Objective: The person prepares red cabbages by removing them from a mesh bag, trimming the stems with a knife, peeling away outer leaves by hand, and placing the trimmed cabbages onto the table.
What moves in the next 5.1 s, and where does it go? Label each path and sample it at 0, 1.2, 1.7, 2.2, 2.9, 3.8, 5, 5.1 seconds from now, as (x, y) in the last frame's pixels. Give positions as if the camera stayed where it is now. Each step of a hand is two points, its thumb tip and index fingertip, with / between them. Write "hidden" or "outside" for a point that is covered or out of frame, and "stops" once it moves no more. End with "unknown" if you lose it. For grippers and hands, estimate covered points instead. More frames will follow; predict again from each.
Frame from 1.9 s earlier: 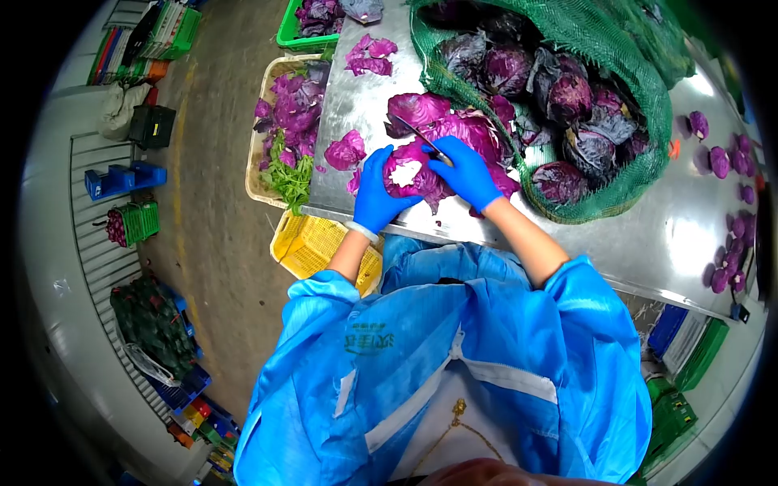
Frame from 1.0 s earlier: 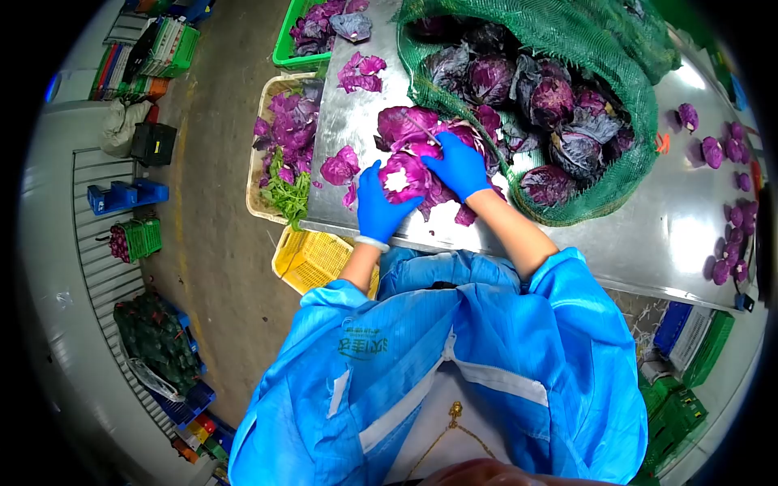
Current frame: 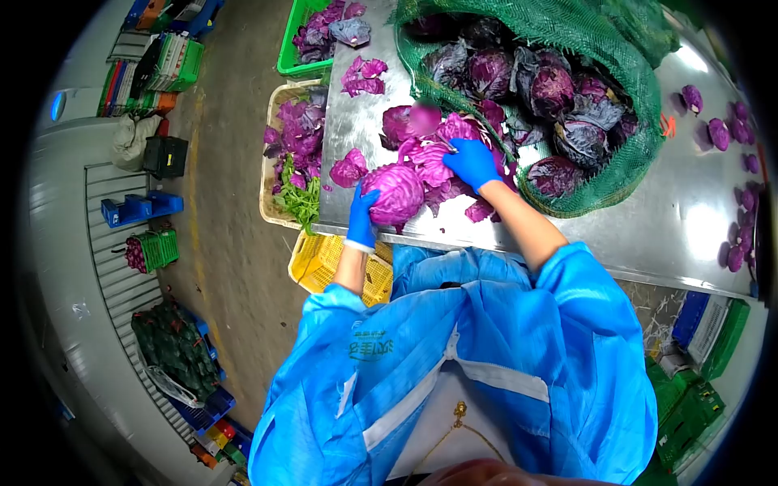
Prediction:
curved knife: (442, 143) (472, 140) (470, 128) (443, 179) hidden (417, 153) (473, 160) (478, 161)
red cabbage: (393, 194) (406, 179) (417, 164) (419, 181) (434, 187) (419, 175) (418, 205) (419, 204)
left hand: (379, 190)/(377, 172) (369, 166)/(407, 157) (389, 180)/(403, 167) (437, 204)/(399, 159) (454, 211)/(417, 163) (440, 190)/(392, 152) (439, 214)/(405, 174) (439, 215)/(406, 174)
right hand: (444, 156)/(448, 147) (469, 173)/(465, 161) (453, 164)/(443, 131) (451, 187)/(442, 167) (446, 133)/(441, 113) (438, 168)/(425, 147) (471, 194)/(475, 192) (483, 171)/(486, 170)

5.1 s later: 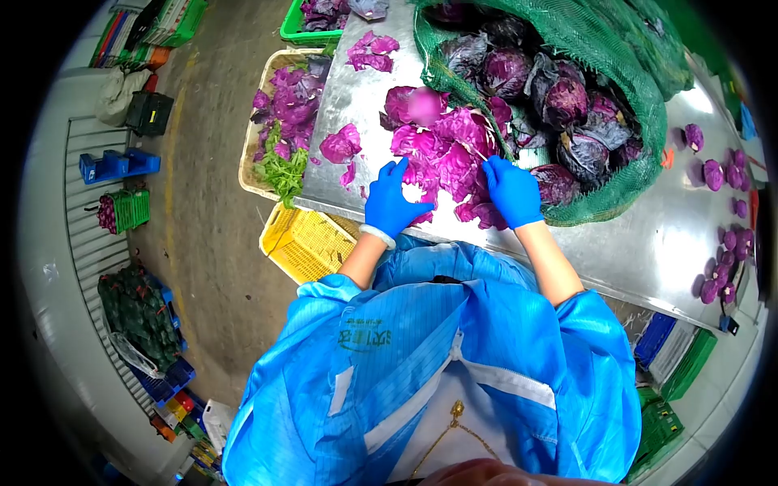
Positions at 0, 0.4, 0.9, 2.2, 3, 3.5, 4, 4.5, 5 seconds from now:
curved knife: (481, 157) (465, 151) (444, 143) (481, 146) (523, 224) (488, 217) (553, 208) (609, 288) (666, 249)
red cabbage: (413, 191) (414, 193) (409, 188) (417, 174) (535, 241) (496, 250) (541, 246) (626, 263) (679, 248)
pile of purple cabbage leaves: (444, 141) (444, 141) (444, 141) (444, 141) (444, 141) (444, 141) (444, 141) (429, 145) (287, 100)
left hand: (433, 205)/(404, 157) (430, 205)/(405, 158) (406, 193)/(387, 160) (380, 161)/(412, 147) (456, 253)/(483, 189) (445, 256)/(462, 206) (496, 220)/(502, 182) (475, 209)/(486, 174) (328, 87)/(319, 61)
right hand: (485, 167)/(488, 167) (469, 195)/(475, 193) (440, 173)/(442, 159) (474, 189)/(475, 144) (496, 247)/(508, 210) (481, 258)/(489, 221) (536, 245)/(528, 213) (634, 280)/(623, 266) (668, 234)/(665, 222)

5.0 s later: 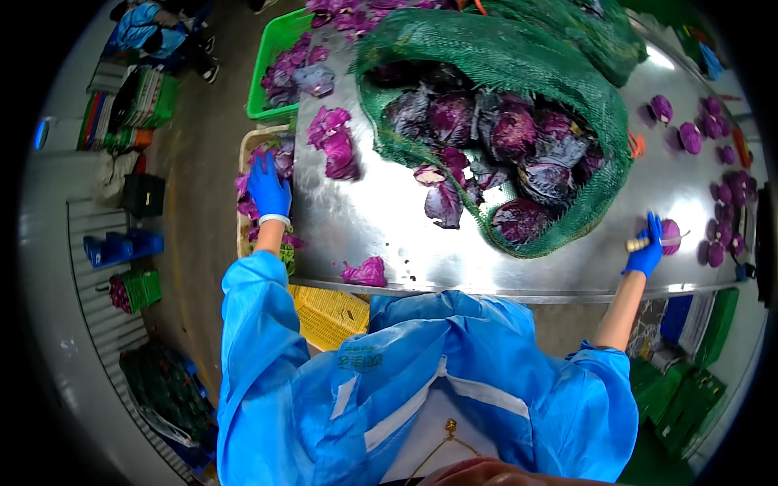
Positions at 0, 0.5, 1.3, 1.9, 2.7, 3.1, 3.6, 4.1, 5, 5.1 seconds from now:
curved knife: (654, 241) (538, 112) (424, 214) (450, 215) (550, 183) (553, 216) (429, 224) (451, 220) (421, 224) (420, 219)
red cabbage: (666, 237) (696, 179) stops
red cabbage: (512, 132) (510, 129) (404, 233) (364, 266) (320, 308) hidden hidden hidden hidden hidden
red cabbage: (520, 221) (520, 221) (520, 221) (520, 221) (520, 221) (518, 226) (403, 215) (412, 242) (397, 221) (396, 219)
left hand: (294, 174)/(280, 152) (492, 139)/(475, 128) (402, 249)/(394, 204) (377, 270)/(352, 241) (385, 220)/(380, 201) (517, 232)/(507, 202) (408, 242)/(371, 200) (422, 263)/(381, 218) (404, 239)/(373, 195) (403, 239)/(374, 194)
right hand: (652, 225)/(648, 214) (526, 140)/(524, 118) (435, 232)/(423, 214) (441, 240)/(433, 231) (544, 211)/(549, 190) (541, 244)/(547, 222) (436, 239)/(423, 218) (446, 243)/(450, 228) (427, 239)/(426, 231) (427, 234)/(428, 229)

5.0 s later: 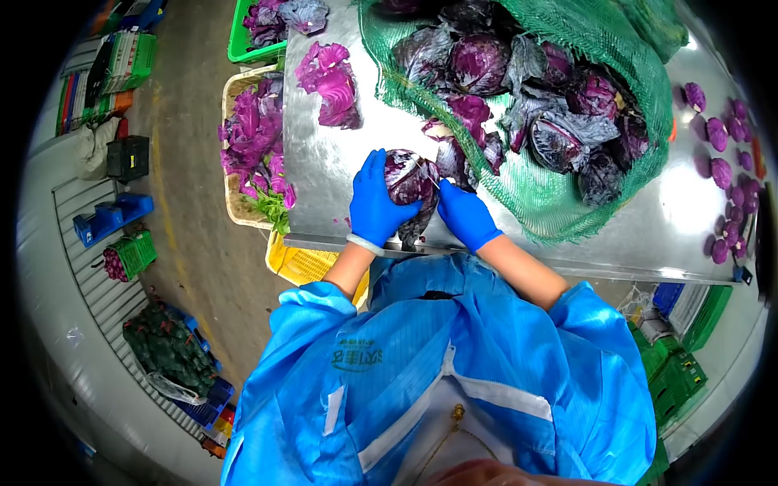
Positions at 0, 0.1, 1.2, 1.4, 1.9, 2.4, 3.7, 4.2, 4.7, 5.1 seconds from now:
curved knife: (435, 182) (433, 175) (468, 188) (414, 194) (424, 154) (411, 181) (414, 168) (425, 166) (436, 164) (467, 145)
red cabbage: (408, 180) (408, 177) (377, 210) (379, 206) (396, 195) (406, 206) (409, 198) (408, 206) (420, 181) (418, 214)
cabbage stem end with outer leaves: hidden hidden (455, 205) (437, 238) stops
left hand: (417, 201)/(381, 150) (416, 201)/(381, 148) (389, 238)/(347, 193) (386, 220)/(348, 186) (403, 203)/(371, 168) (416, 206)/(377, 175) (416, 203)/(384, 175) (416, 217)/(381, 165) (437, 195)/(392, 163) (419, 233)/(409, 175)
right hand: (442, 200)/(441, 190) (442, 193)/(442, 187) (472, 204)/(475, 199) (431, 220)/(425, 200) (421, 167)/(429, 150) (430, 201)/(421, 180) (419, 181)/(412, 164) (424, 191)/(420, 158) (442, 171)/(440, 153) (469, 164)/(472, 143)

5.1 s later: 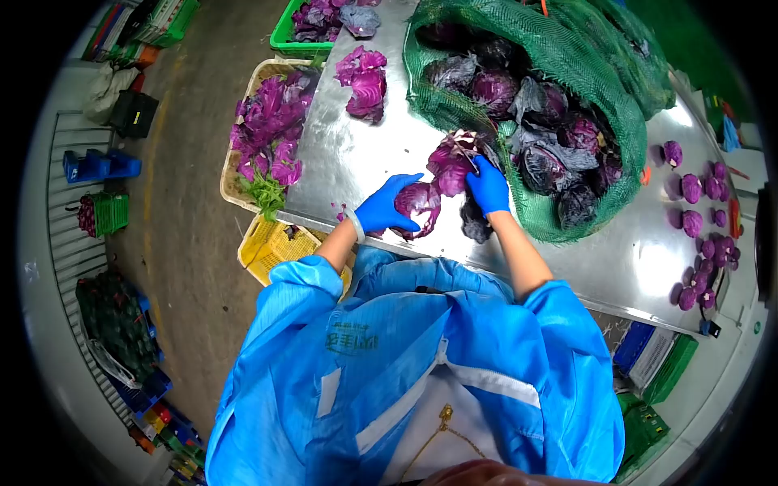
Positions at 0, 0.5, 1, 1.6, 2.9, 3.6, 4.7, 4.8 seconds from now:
curved knife: (469, 158) (452, 158) (417, 176) (441, 140) (444, 187) (443, 187) (451, 167) (443, 177)
red cabbage: (416, 208) (422, 196) (416, 187) (411, 207) (416, 219) (411, 205) (424, 194) (424, 189)
left hand: (415, 222)/(416, 169) (436, 213)/(406, 167) (434, 195)/(397, 159) (418, 234)/(395, 177) (414, 214)/(401, 190) (388, 190)/(403, 185) (422, 218)/(413, 167) (427, 211)/(407, 163)
right hand: (468, 174)/(473, 158) (450, 170)/(452, 157) (437, 189)/(429, 171) (444, 157)/(449, 139) (445, 221)/(444, 196) (441, 211)/(444, 181) (448, 196)/(449, 171) (452, 206)/(451, 185)

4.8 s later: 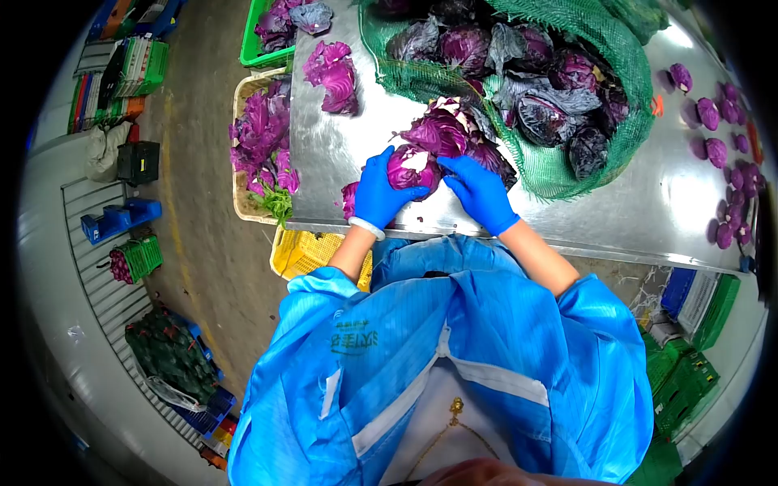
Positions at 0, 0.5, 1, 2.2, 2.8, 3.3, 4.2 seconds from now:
curved knife: (428, 154) (414, 153) (440, 125) (449, 154) (483, 123) (457, 162) (548, 123)
red cabbage: (413, 171) (414, 172) (406, 191) (417, 174) (406, 196) (418, 205) (409, 188)
left hand: (424, 192)/(392, 147) (433, 185)/(385, 153) (416, 213)/(386, 168) (409, 198)/(385, 151) (389, 208)/(391, 160) (419, 237)/(414, 161) (380, 202)/(398, 161)
right hand: (446, 183)/(439, 161) (446, 177)/(426, 148) (438, 148)/(447, 133) (432, 176)/(441, 136) (481, 137)/(486, 110) (453, 172)/(457, 163) (511, 133)/(511, 130)

